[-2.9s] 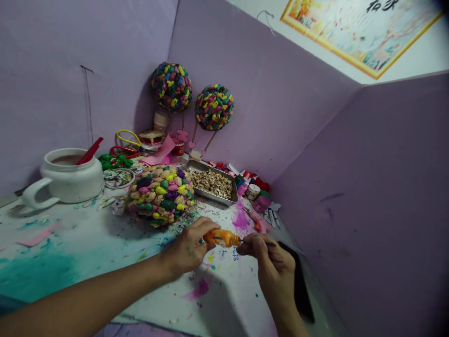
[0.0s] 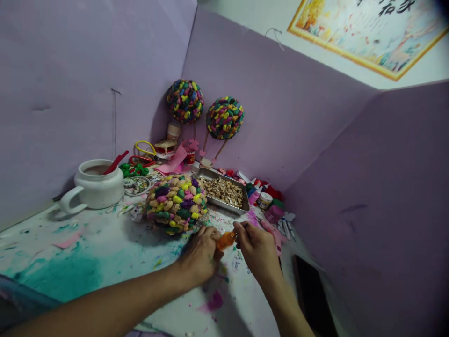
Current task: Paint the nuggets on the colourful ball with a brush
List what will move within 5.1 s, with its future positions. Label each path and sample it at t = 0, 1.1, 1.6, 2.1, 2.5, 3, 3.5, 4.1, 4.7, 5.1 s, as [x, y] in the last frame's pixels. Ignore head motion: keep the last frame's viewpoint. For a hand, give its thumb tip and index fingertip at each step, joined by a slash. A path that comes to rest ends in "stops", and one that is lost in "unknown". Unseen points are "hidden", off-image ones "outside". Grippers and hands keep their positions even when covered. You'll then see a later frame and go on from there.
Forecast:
thin blue paintbrush: [239, 231] [287, 219] [269, 164] [253, 117] [260, 208] [252, 212] [245, 213] [239, 213] [238, 214] [239, 211]
crumpled white tissue: [137, 213] [130, 189] [138, 186] [145, 184] [148, 184] [147, 180] stops
left hand: [218, 254]/[226, 246] [125, 192]/[129, 189] unknown
right hand: [235, 221]/[236, 241] [316, 210]/[299, 220] unknown

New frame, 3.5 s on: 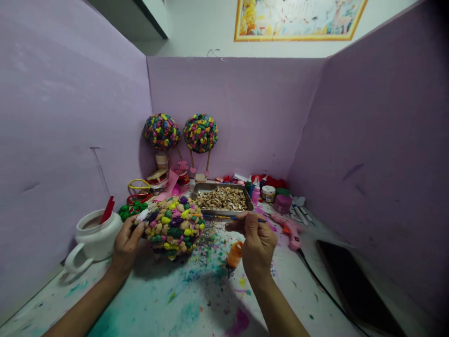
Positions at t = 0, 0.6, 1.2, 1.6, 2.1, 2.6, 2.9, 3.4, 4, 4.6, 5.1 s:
thin blue paintbrush: [231, 217] [226, 219] [226, 221] [226, 217] [227, 217] [224, 219] [227, 220] [227, 222] [227, 223] [227, 222] [224, 223]
right hand: [250, 211]/[237, 219] [244, 211]/[234, 220] [243, 210]/[234, 220] [244, 210]/[234, 218] [245, 207]/[235, 216] [232, 213]/[230, 221] [234, 212]/[232, 221] [238, 213]/[232, 222] [240, 213]/[233, 222] [238, 213]/[233, 221] [233, 216]/[228, 224]

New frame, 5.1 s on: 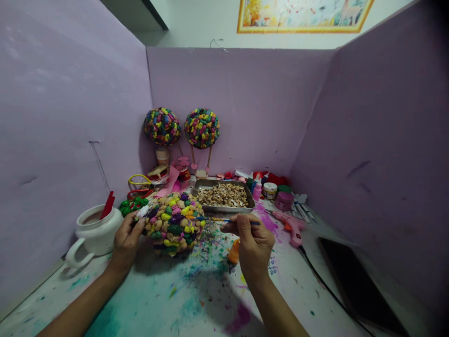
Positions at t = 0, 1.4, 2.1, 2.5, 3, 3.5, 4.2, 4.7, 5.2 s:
thin blue paintbrush: [226, 220] [236, 218] [224, 224] [220, 225] [219, 225] [220, 225] [233, 221] [227, 218] [241, 213]
right hand: [236, 213]/[231, 221] [256, 209]/[245, 217] [214, 228]/[207, 219] [204, 239]/[202, 233] [201, 243]/[203, 237] [212, 228]/[204, 222] [259, 214]/[242, 221] [238, 208]/[233, 217] [248, 215]/[242, 212]

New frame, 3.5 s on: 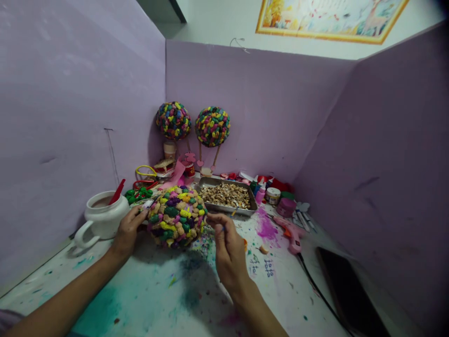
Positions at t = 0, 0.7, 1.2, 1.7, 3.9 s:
thin blue paintbrush: [226, 223] [240, 220] [233, 216] [248, 214] [220, 221]
right hand: [218, 224]/[210, 218] [268, 216]/[249, 221] [247, 209]/[239, 217] [256, 216]/[249, 212] [224, 222]/[219, 214]

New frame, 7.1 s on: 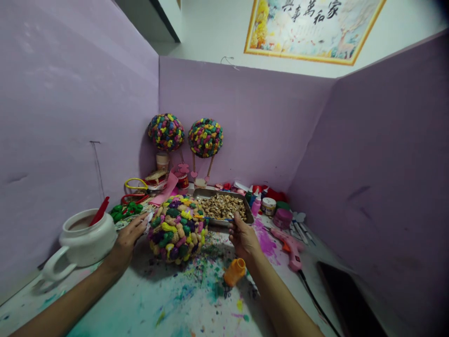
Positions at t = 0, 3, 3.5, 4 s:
thin blue paintbrush: [220, 220] [230, 221] stops
right hand: [233, 211]/[233, 221] [255, 218]/[247, 218] stops

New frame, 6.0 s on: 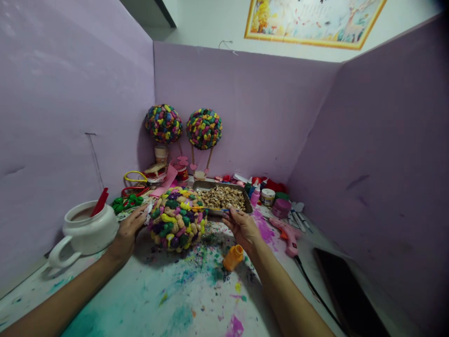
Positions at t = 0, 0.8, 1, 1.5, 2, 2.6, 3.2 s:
thin blue paintbrush: hidden [250, 198] [255, 203] [248, 227] [232, 232] [232, 233] [231, 217]
crumpled white tissue: [148, 209] [148, 213] [148, 215] [149, 219] [150, 218] [149, 217] [147, 212]

